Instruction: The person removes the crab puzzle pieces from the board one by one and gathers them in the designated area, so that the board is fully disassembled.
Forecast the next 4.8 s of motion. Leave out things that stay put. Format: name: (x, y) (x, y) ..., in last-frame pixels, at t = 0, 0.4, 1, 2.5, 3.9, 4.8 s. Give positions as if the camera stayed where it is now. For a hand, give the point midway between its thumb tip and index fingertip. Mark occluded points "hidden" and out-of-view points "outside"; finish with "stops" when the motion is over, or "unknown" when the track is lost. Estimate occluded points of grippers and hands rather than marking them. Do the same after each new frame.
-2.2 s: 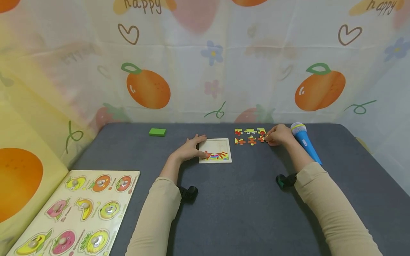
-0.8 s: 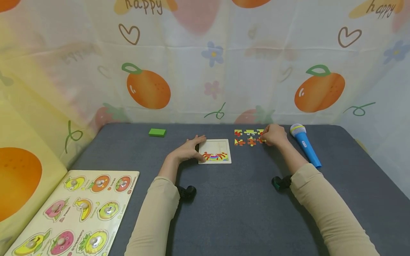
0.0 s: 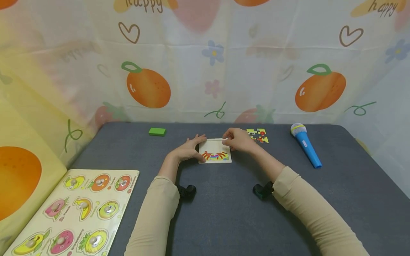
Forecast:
right hand: (219, 141) (206, 148) (203, 155) (204, 156) (204, 151) (204, 149)

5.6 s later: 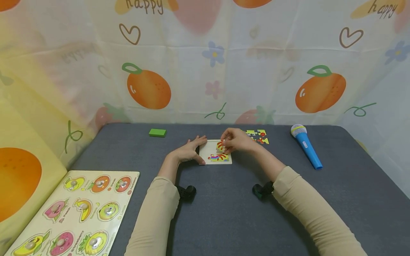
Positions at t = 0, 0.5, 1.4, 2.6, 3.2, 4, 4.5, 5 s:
yellow corner puzzle piece with red crab legs: (221, 146) (233, 143) (241, 150) (241, 152) (240, 152) hidden hidden hidden
right hand: (218, 141) (229, 139) (238, 145) (237, 149) (237, 149) (220, 151) (214, 156) (214, 158)

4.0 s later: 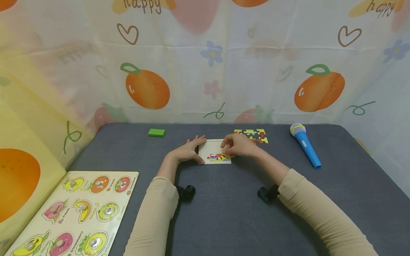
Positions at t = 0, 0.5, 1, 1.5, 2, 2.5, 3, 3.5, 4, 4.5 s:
right hand: (219, 151) (213, 155) (213, 158) (213, 158) (213, 158) (213, 158) (213, 157) (214, 157) (214, 156) (214, 152)

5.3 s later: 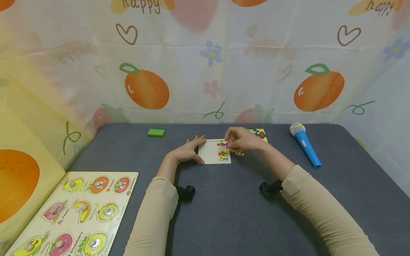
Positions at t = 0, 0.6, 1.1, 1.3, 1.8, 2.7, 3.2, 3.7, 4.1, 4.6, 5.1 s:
puzzle piece with rainbow stripes: (224, 145) (238, 142) (248, 143) (251, 144) (253, 151) (252, 151) (252, 152) (252, 152) (253, 153) (253, 153) hidden
right hand: (223, 143) (238, 139) (247, 141) (251, 142) (253, 147) (251, 150) (251, 150) (250, 150) (249, 149) (238, 149) (227, 152)

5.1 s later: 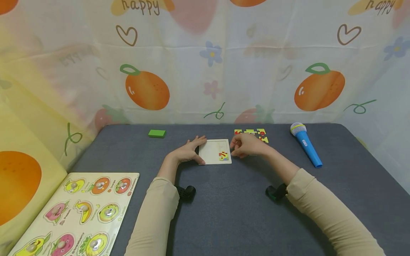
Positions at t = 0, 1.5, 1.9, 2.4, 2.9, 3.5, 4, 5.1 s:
yellow-green corner puzzle piece with red crab legs: (224, 156) (223, 156) (223, 156) (223, 156) (223, 156) (223, 156) (224, 156) (247, 147)
right hand: (228, 152) (218, 157) (219, 156) (219, 156) (219, 155) (221, 152) (221, 151) (245, 143)

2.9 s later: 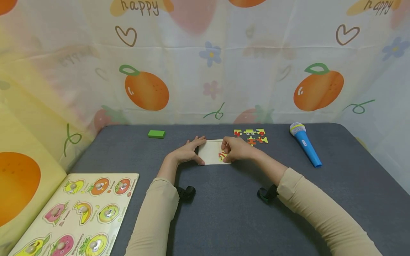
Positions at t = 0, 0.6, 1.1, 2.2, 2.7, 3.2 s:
yellow-green corner puzzle piece with red crab legs: (223, 156) (223, 156) (223, 156) (247, 148) (262, 146) hidden
right hand: (219, 155) (221, 153) (221, 152) (244, 143) (259, 142) unknown

